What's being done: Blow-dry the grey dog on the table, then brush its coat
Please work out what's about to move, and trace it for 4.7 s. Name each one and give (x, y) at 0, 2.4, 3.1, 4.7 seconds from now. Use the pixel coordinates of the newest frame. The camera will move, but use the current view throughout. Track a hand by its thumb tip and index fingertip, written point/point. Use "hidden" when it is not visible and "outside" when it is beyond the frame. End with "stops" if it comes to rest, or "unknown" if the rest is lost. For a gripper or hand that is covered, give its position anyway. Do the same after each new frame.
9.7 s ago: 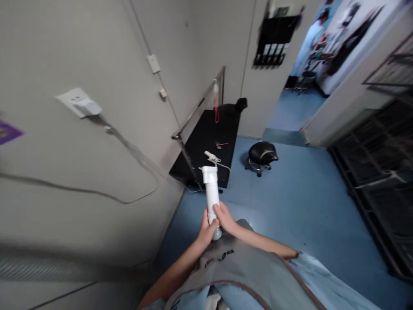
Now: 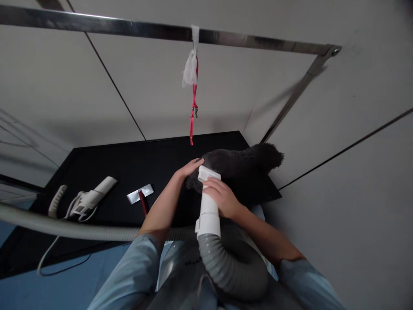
white dryer nozzle with grey hose: (209, 205) hidden (218, 213) (252, 202)
dark grey dog: hidden (237, 162) (234, 164) (232, 172)

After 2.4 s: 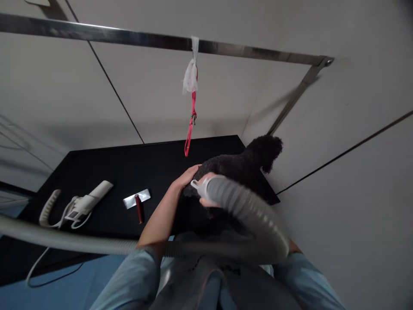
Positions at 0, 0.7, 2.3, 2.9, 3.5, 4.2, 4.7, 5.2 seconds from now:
white dryer nozzle with grey hose: hidden (217, 220) (251, 208) (256, 222) (276, 246) (281, 255) (260, 277) (251, 289)
dark grey dog: (236, 167) (233, 169) (231, 176) (234, 178) (250, 184) (249, 184) (243, 183) (244, 183)
left hand: (201, 167)/(205, 166) (197, 167)/(202, 169) (206, 206)/(204, 196) (215, 198)/(217, 197) (232, 200)/(243, 205) (237, 210)/(248, 211) (235, 212)/(243, 212) (235, 210)/(243, 211)

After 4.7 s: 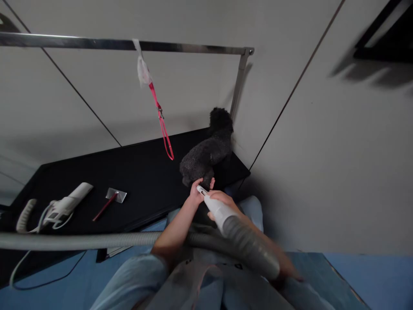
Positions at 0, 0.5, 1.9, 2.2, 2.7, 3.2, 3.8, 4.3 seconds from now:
white dryer nozzle with grey hose: (216, 208) (211, 218) (228, 165) (233, 168) (228, 177) (232, 174) (238, 170) (211, 160)
dark grey dog: (208, 154) (209, 154) (217, 144) (218, 144) (219, 143) (220, 144) (224, 146) hidden
left hand: (205, 178)/(212, 177) (204, 177)/(212, 177) (188, 152)/(199, 152) (193, 155)/(204, 158) (191, 152)/(205, 153) (194, 154)/(205, 151) (199, 162)/(210, 162) unknown
right hand: (209, 212)/(210, 199) (207, 220)/(200, 210) (227, 164)/(227, 162) (228, 166)/(232, 163) (228, 174)/(227, 172) unknown

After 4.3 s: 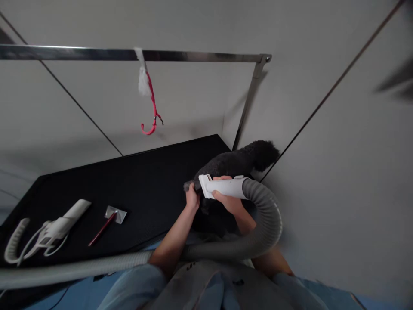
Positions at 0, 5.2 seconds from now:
white dryer nozzle with grey hose: (223, 187) (243, 181)
right hand: (214, 193)/(217, 180) (235, 184)/(239, 173)

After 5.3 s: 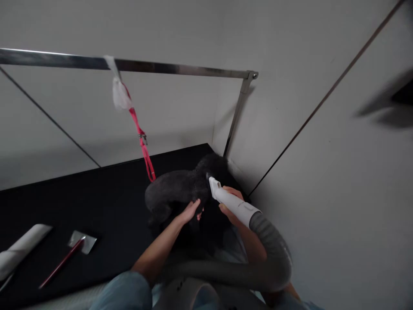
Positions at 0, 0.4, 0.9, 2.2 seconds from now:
white dryer nozzle with grey hose: (232, 202) (212, 229) (212, 243) hidden
dark grey dog: (184, 187) (176, 193) (179, 194) (187, 193)
left hand: (201, 198)/(204, 211) (182, 210)/(189, 226) (180, 211)/(188, 228) (193, 210)/(201, 211)
right hand: (217, 211)/(223, 197) (204, 232)/(207, 216) (203, 249)/(208, 232) unknown

